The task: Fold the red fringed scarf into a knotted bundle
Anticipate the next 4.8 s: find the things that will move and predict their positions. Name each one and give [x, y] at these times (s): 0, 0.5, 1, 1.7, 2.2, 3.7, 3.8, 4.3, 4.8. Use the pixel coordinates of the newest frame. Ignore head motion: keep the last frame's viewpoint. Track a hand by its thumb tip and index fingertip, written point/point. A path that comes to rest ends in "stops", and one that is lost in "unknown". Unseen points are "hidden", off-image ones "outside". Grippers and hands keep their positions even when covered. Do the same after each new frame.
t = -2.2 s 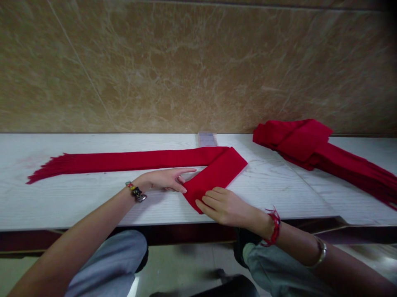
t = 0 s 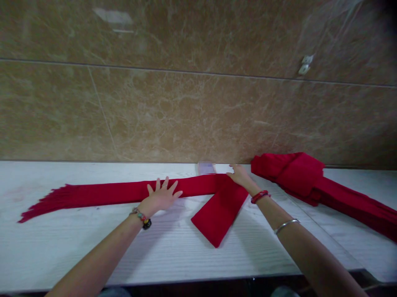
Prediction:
red fringed scarf: [186, 186] [181, 186] [186, 187] [192, 188] [182, 191] [199, 197] [199, 197] [203, 202] [208, 199]
left hand: [180, 191]/[177, 182] [221, 191]/[218, 180] [127, 196]/[129, 188] [63, 203]/[64, 195] unknown
right hand: [228, 173]/[230, 166] [229, 176]/[232, 174] [230, 178]/[235, 175] [161, 202]/[161, 189] [122, 210]/[122, 197] [216, 202]/[208, 200] [215, 203]/[208, 200] [218, 203]/[214, 206] [230, 202]/[224, 204]

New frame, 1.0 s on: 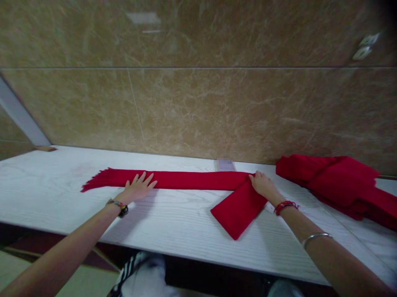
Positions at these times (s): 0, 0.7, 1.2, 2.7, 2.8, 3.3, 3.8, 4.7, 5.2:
red fringed scarf: [205, 181] [212, 181] [202, 183] [219, 191] [218, 191] [222, 196] [228, 193] [230, 196] [233, 196]
left hand: [154, 182]/[156, 175] [108, 181]/[108, 175] unknown
right hand: [252, 176]/[257, 174] [182, 191]/[182, 179] [151, 193]/[150, 182] [235, 197]/[227, 194] [234, 198]/[227, 195] [238, 198]/[233, 201] [251, 199]/[244, 200] [239, 181]/[239, 179] [233, 181]/[233, 179]

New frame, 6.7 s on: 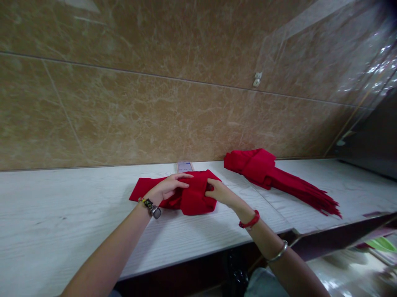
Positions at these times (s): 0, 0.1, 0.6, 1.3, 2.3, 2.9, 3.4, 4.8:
red fringed scarf: [192, 194] [193, 194] [196, 196] [200, 196] [197, 200] [197, 193] [199, 194] [205, 192]
left hand: [189, 188]/[193, 177] [188, 188]/[192, 175] [197, 192]/[195, 178] [189, 194]/[190, 180] [169, 188]/[165, 176] [159, 183]/[154, 169] [191, 190]/[191, 183] [197, 227]/[202, 201]
right hand: [204, 194]/[195, 185] [208, 194]/[198, 189] [209, 196]/[207, 196] [252, 209]/[242, 200] [211, 178]/[213, 177] [210, 173]/[209, 168] [214, 192]/[214, 192] [214, 170]/[214, 166]

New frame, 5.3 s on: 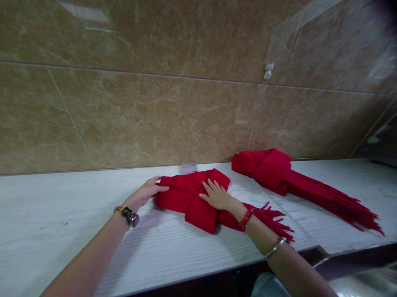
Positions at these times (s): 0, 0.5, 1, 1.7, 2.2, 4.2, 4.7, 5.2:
red fringed scarf: [202, 202] [202, 203] [197, 204] [187, 209] [190, 216] [127, 201] [128, 198] [130, 207]
left hand: [170, 188]/[168, 178] [171, 181]/[169, 175] [160, 188]/[166, 176] [155, 186]/[156, 179] [171, 198]/[177, 193] [107, 198]/[116, 189] [119, 200]/[127, 191] [126, 194]/[136, 186]
right hand: [198, 194]/[202, 182] [189, 176]/[186, 171] [179, 180]/[178, 177] [201, 181]/[198, 172] [206, 185]/[204, 175] [128, 197]/[126, 184] [140, 205]/[137, 192] [142, 210]/[141, 191]

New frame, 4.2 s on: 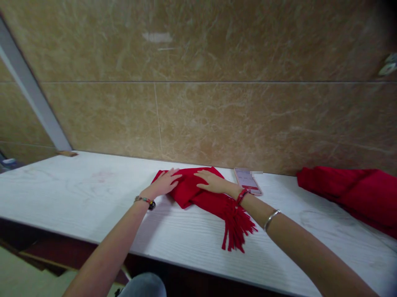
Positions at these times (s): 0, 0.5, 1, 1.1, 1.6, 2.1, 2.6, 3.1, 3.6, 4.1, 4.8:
red fringed scarf: [194, 189] [195, 187] [198, 195] [198, 195] [203, 194] [203, 191] [199, 195] stops
left hand: [179, 182]/[183, 177] [189, 187]/[192, 181] [196, 183]/[200, 178] [201, 184]/[204, 180] [206, 178]/[206, 173] [187, 175]/[188, 166] [188, 184]/[193, 184] [190, 184]/[193, 184] [190, 185]/[194, 185] [183, 181]/[183, 181] [190, 185]/[192, 185]
right hand: [197, 186]/[193, 175] [208, 195]/[203, 183] [210, 200]/[206, 183] [213, 202]/[209, 183] [223, 195]/[219, 183] [222, 177]/[219, 170] [205, 183]/[198, 184] [204, 182]/[194, 182] [205, 183]/[194, 181] [204, 183]/[196, 183] [205, 183]/[199, 184]

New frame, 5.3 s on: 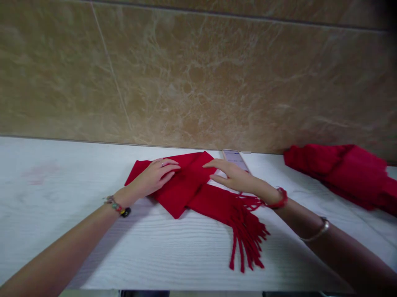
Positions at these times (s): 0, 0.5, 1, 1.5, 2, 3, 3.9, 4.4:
red fringed scarf: [185, 185] [196, 181] [198, 184] [194, 181] [190, 182] [194, 181] [190, 186] [185, 186]
left hand: [175, 174]/[182, 171] [215, 205]/[216, 201] [222, 207]/[226, 192] [198, 215]/[203, 205] [195, 209]/[198, 208] [190, 194]/[192, 196] [184, 197]/[188, 181] [152, 177]/[152, 169]
right hand: [209, 179]/[200, 171] [275, 219]/[270, 225] [275, 240]/[272, 250] [222, 222]/[220, 220] [229, 227]/[227, 231] [215, 177]/[209, 178] [196, 184]/[190, 173] [189, 162]/[190, 153]

